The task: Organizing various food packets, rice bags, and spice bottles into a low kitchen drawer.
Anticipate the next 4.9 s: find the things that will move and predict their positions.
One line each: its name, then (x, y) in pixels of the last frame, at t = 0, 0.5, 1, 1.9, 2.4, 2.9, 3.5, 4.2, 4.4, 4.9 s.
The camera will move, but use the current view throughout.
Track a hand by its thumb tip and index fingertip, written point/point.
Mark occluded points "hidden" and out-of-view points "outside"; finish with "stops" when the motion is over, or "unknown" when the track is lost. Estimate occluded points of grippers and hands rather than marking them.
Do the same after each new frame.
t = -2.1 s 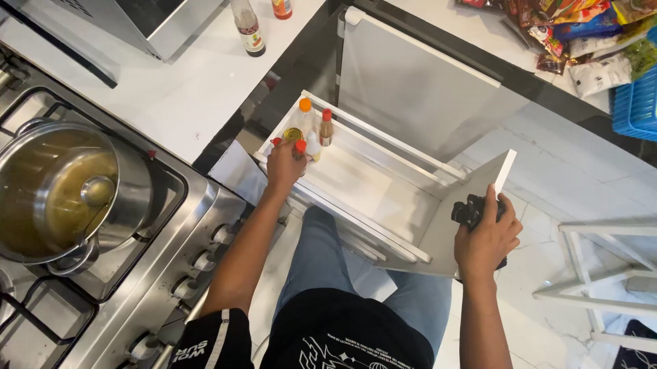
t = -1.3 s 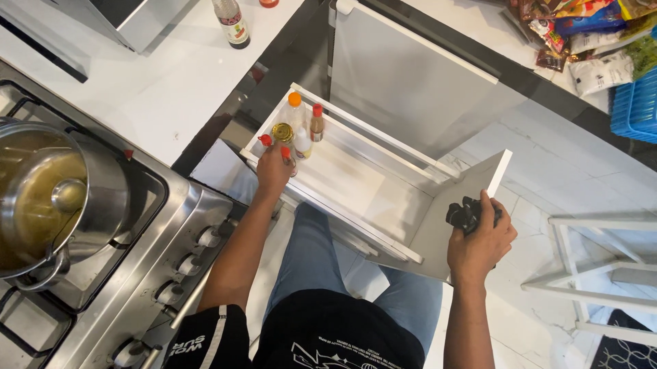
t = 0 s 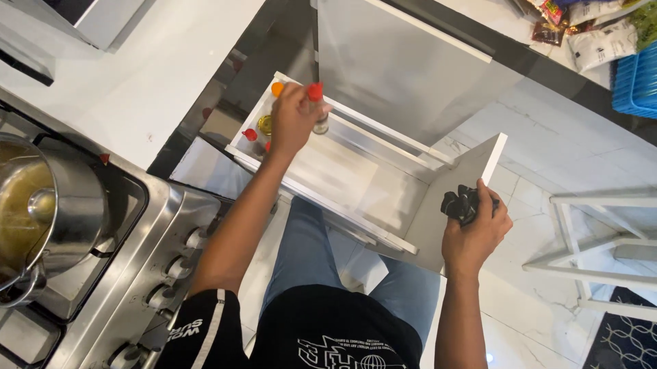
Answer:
red-capped bottle with white label: (318, 109) (326, 128) (329, 127) (327, 135) stops
cream-capped spice bottle: outside outside outside (296, 100) (320, 147) (313, 150) (313, 151) (306, 157) stops
cream-capped spice bottle: hidden hidden hidden hidden hidden hidden hidden hidden outside (327, 142)
black checked cloth: (463, 204) (466, 204) (465, 205) (465, 206) (467, 210) (466, 213) (466, 211) (459, 216) (455, 220) (463, 221)
left hand: (329, 109)/(319, 93) (333, 128)/(328, 116) (335, 130)/(317, 107) unknown
right hand: (453, 212)/(479, 183) (456, 212)/(478, 183) (455, 212)/(477, 183) (455, 212)/(480, 185) (455, 215)/(479, 189) (456, 217)/(480, 191) (456, 216)/(479, 191) (450, 221)/(473, 196) (446, 224)/(470, 198) (453, 227)/(477, 202)

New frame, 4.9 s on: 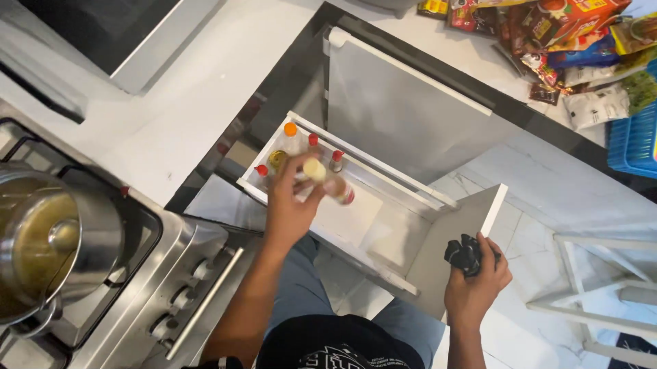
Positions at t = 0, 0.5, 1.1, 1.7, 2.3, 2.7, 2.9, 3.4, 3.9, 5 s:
cream-capped spice bottle: (330, 180) (303, 206) stops
black checked cloth: (465, 254) (459, 253) (458, 255) (459, 260) (454, 269) (449, 284) (440, 302) (347, 286) (367, 274) (375, 273)
left hand: (328, 179)/(315, 152) (301, 211)/(301, 198) (300, 213)/(297, 192) (296, 227)/(284, 214) (363, 288)/(364, 274) (374, 301)/(380, 274) (381, 311)/(385, 284) (354, 305)/(351, 282) (401, 290)/(407, 271) (390, 299)/(413, 290)
right hand: (455, 259)/(478, 236) (450, 256)/(470, 232) (450, 261)/(472, 238) (451, 267)/(476, 241) (449, 283)/(466, 258) (445, 299)/(454, 269) (436, 320)/(439, 281) (406, 354)/(433, 300) (430, 279)/(440, 259) (432, 279)/(437, 260)

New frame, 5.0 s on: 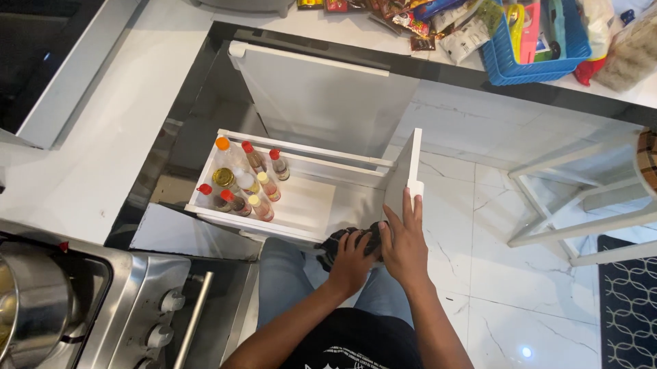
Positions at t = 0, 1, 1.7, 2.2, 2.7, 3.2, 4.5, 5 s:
black checked cloth: (344, 245) (315, 244) (352, 213) (431, 221) (410, 181) (408, 176) hidden hidden
red and white flour bag: (596, 35) (596, 35) (596, 35) (596, 35) (596, 35) (596, 35) (596, 35) outside
left hand: (365, 264)/(381, 248) (335, 232)/(327, 228) (327, 228)/(331, 216) (390, 260)/(397, 229) (354, 227)/(350, 219) (351, 224)/(349, 226) unknown
right hand: (382, 225)/(383, 209) (382, 228)/(383, 212) (358, 248)/(365, 216) (435, 232)/(458, 199) (402, 211)/(392, 191) (395, 204)/(395, 183) outside outside

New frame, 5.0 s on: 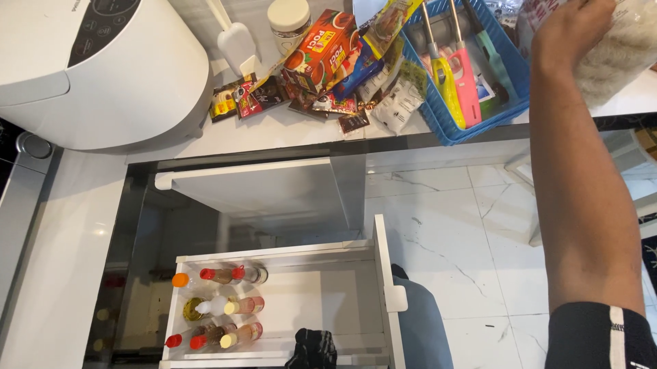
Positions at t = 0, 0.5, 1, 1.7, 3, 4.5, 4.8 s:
black checked cloth: hidden (312, 345) outside outside (336, 328) outside outside
red and white flour bag: (539, 23) (571, 19) (342, 282) outside (338, 268) stops
clear rice noodle packet: (616, 59) (616, 59) (616, 59) (616, 59) (616, 59) (617, 243) outside
right hand: outside outside (402, 285)/(385, 286) outside (385, 359)/(398, 312) (639, 297)/outside outside

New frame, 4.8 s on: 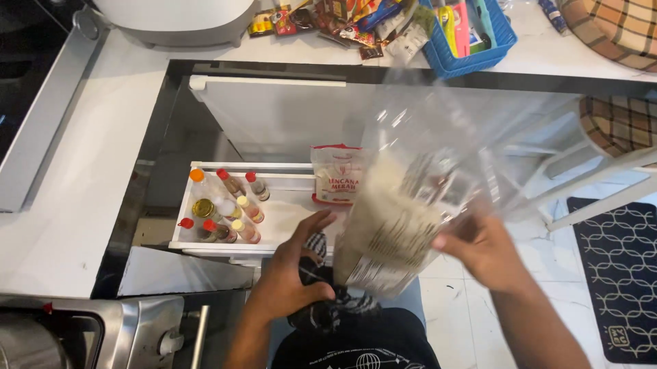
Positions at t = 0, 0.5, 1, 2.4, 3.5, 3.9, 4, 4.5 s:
black checked cloth: (326, 292) (325, 350) (332, 365) (304, 361) outside (305, 314) (308, 292) (325, 254)
clear rice noodle packet: (402, 210) (359, 293) (361, 310) (357, 313) (351, 302) (333, 233) (331, 220) (348, 203)
left hand: (337, 294)/(325, 217) (341, 321)/(326, 266) (342, 338)/(339, 297) (333, 313)/(349, 289) (330, 323)/(334, 300) (315, 263)/(318, 255) (315, 242)/(316, 237) (346, 226)/(334, 228)
right hand: (434, 241)/(445, 203) (388, 274)/(370, 242) (387, 305)/(372, 268) outside/(310, 340) (341, 321)/(367, 277) (336, 245)/(358, 204) (337, 230)/(356, 194) (346, 204)/(367, 192)

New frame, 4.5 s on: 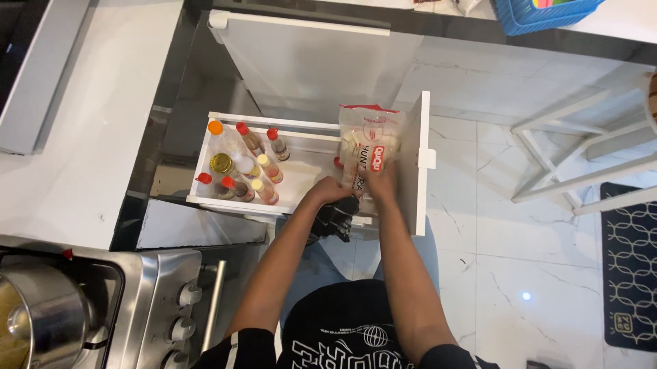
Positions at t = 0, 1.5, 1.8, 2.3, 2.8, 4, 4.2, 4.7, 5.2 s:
black checked cloth: (333, 219) (335, 215) (322, 219) (328, 263) (407, 182) (405, 186) (406, 143) (402, 133) (413, 94)
clear rice noodle packet: (364, 169) (371, 171) (364, 180) (367, 194) stops
left hand: (358, 192)/(344, 193) (358, 179)/(360, 159) (346, 187)/(340, 163) (296, 228)/(299, 231) (331, 237)/(325, 221) (332, 255)/(327, 221) (330, 256)/(326, 221) (327, 253)/(324, 218) (329, 240)/(326, 215)
right hand: (361, 169)/(384, 159) (363, 161)/(384, 151) (354, 187)/(365, 170) (337, 276)/(332, 234) (402, 181)/(411, 153) (412, 187)/(413, 152) (412, 134)/(416, 105) (407, 129)/(413, 97) (421, 94)/(425, 65)

